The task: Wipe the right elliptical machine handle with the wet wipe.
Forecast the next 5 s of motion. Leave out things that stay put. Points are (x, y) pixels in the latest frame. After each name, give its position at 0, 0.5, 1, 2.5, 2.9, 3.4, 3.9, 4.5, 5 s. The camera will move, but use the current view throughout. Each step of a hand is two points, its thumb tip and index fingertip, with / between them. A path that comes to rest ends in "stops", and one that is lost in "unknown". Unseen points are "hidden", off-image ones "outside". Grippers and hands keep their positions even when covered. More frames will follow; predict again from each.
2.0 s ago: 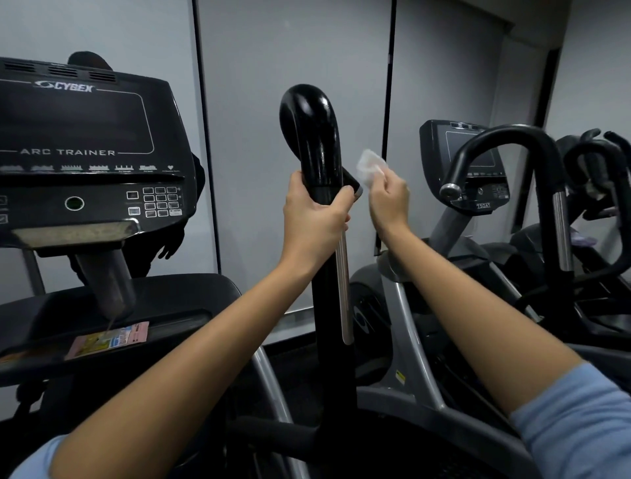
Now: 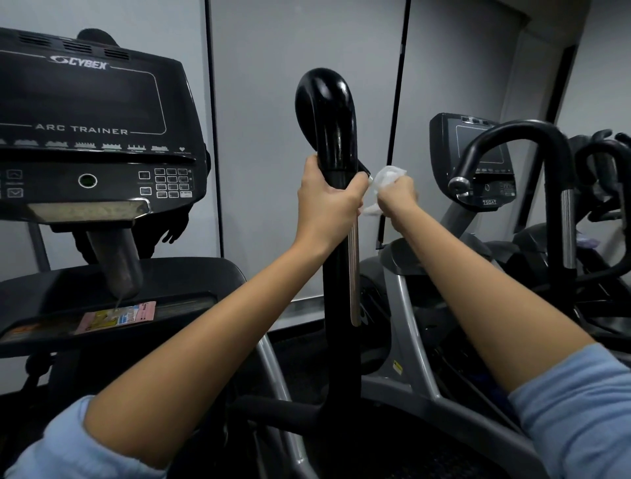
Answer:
white wet wipe: (383, 186) (384, 165) (370, 187) hidden (392, 148) (349, 118) (361, 160) (323, 166) (326, 107)
left hand: (362, 175)/(347, 165) (361, 173)/(346, 164) (369, 170)/(348, 162) (362, 172)/(343, 159) (362, 151)/(334, 150) (319, 110)/(307, 118) (341, 194)/(315, 178) (368, 281)/(355, 252) (381, 265)/(357, 245)
right hand: (382, 186)/(383, 184) (382, 180)/(382, 175) (372, 209)/(358, 191) (347, 160)/(334, 151) (409, 138)/(399, 135) (393, 96)/(386, 94) (382, 151)/(392, 143) (349, 190)/(329, 153) (361, 96)/(340, 82)

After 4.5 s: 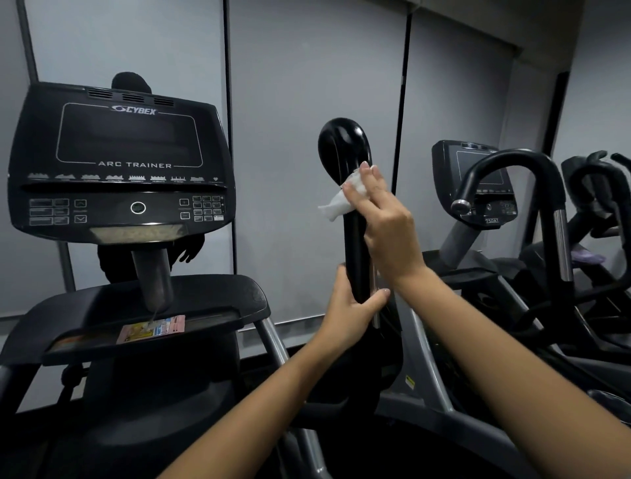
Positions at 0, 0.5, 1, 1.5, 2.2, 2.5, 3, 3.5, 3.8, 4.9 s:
white wet wipe: (345, 196) (349, 151) (343, 140) (353, 150) (348, 179) (341, 208) (340, 226) (353, 229) (358, 300) (363, 385)
left hand: (385, 290)/(373, 266) (396, 276)/(374, 260) (386, 257)/(376, 253) (386, 260)/(377, 253) (339, 232)/(385, 260) (332, 235)/(381, 240) (331, 187)/(370, 205) (356, 177)/(362, 181) (360, 177)/(363, 180) (375, 193)/(333, 165)
right hand: (366, 215)/(350, 186) (378, 143)/(360, 132) (347, 128)/(343, 134) (343, 127)/(340, 125) (367, 180)/(360, 161) (366, 234)/(357, 201) (366, 242)/(343, 210) (361, 221)/(368, 208) (343, 306)/(372, 278) (340, 381)/(360, 379)

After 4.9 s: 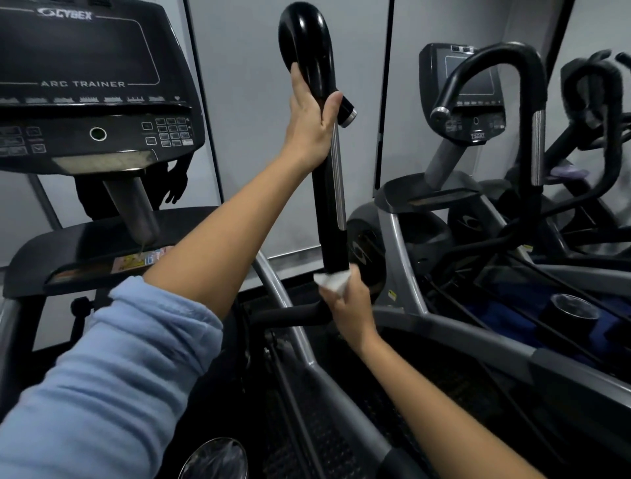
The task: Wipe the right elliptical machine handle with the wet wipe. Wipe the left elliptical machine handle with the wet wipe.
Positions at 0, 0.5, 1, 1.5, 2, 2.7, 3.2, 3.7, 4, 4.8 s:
white wet wipe: (334, 281) (334, 281) (335, 258) (332, 254) (338, 262) (340, 312) (326, 318) outside hidden outside
left hand: (337, 91)/(293, 63) (336, 93)/(294, 63) (341, 110)/(295, 73) (343, 147)/(301, 110) (342, 145)/(302, 111) (344, 165)/(299, 124) (325, 353)/(318, 343) outside unknown
right hand: (313, 280)/(331, 278) (314, 280)/(330, 282) (314, 255)/(325, 261) (310, 247)/(324, 246) (314, 256)/(329, 252) (319, 310)/(342, 315) (339, 247)/(270, 264) outside unknown

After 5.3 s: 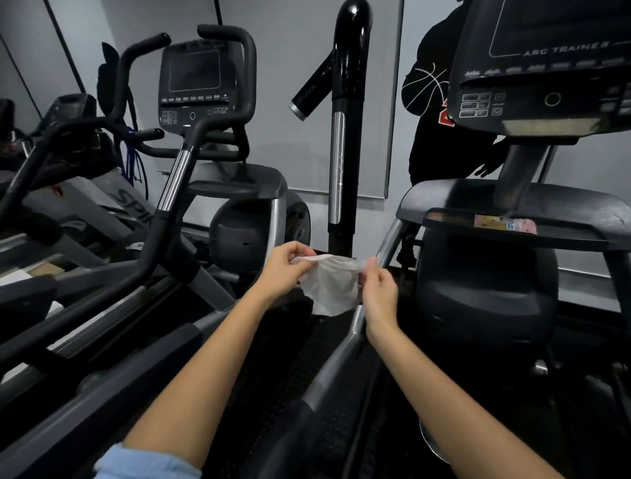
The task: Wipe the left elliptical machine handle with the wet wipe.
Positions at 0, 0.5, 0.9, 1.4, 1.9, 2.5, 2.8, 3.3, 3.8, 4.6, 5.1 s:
white wet wipe: (330, 282) (330, 276) (330, 259) (332, 255) (334, 239) (337, 141) (335, 168) (335, 150) (333, 168) (335, 122) (338, 138)
left hand: (314, 259)/(315, 257) (354, 152)/(343, 158) (360, 158)/(349, 163) (361, 158)/(350, 165) (362, 157)/(353, 169) (352, 262)/(311, 235) (356, 261)/(320, 236) (357, 265)/(322, 231) (351, 261)/(316, 232) (357, 220)/(332, 185) (357, 219)/(336, 184)
right hand: (367, 257)/(360, 269) (321, 276)/(335, 267) (322, 248)/(329, 242) (325, 242)/(331, 247) (339, 223)/(330, 229) (335, 112)/(345, 116) (332, 141)/(348, 138) (328, 120)/(345, 128) (326, 135)/(342, 144) (324, 84)/(355, 85) (318, 108)/(345, 114)

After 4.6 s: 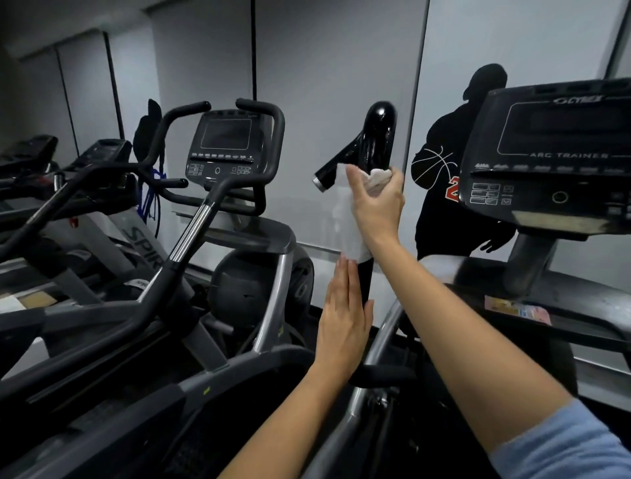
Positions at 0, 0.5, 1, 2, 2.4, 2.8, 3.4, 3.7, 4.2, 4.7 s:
white wet wipe: (356, 202) (357, 217) (368, 143) (371, 140) (414, 130) (343, 158) (387, 125) (375, 103) (379, 115) (378, 92)
left hand: (370, 299)/(347, 261) (370, 299)/(351, 261) (376, 259)/(354, 221) (375, 260)/(355, 224) (364, 202)/(349, 176) (327, 160)/(324, 146) (378, 128)/(390, 133) (373, 106)/(374, 112) (374, 116)/(386, 114) (377, 87)/(382, 79)
right hand: (349, 170)/(377, 172) (342, 190)/(365, 196) (376, 101)/(386, 116) (376, 129)/(364, 100) (427, 90)/(413, 90) (379, 120)/(382, 125) (343, 191)/(354, 192) (348, 191)/(358, 193) stops

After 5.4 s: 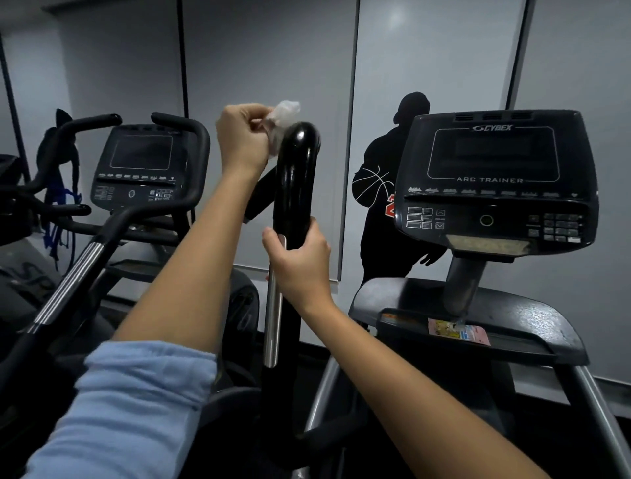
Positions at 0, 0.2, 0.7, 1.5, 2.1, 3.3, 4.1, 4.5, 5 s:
white wet wipe: (282, 121) (284, 144) (306, 129) (298, 108) (277, 164) (259, 187) (276, 155) (238, 195) (253, 179)
left hand: (284, 113)/(284, 114) (277, 138)/(281, 123) (296, 124)/(298, 127) (293, 115)/(293, 115) (273, 164)/(270, 185) (242, 205)/(255, 187) (264, 170)/(271, 172) (225, 204)/(234, 200) (235, 195)/(241, 195)

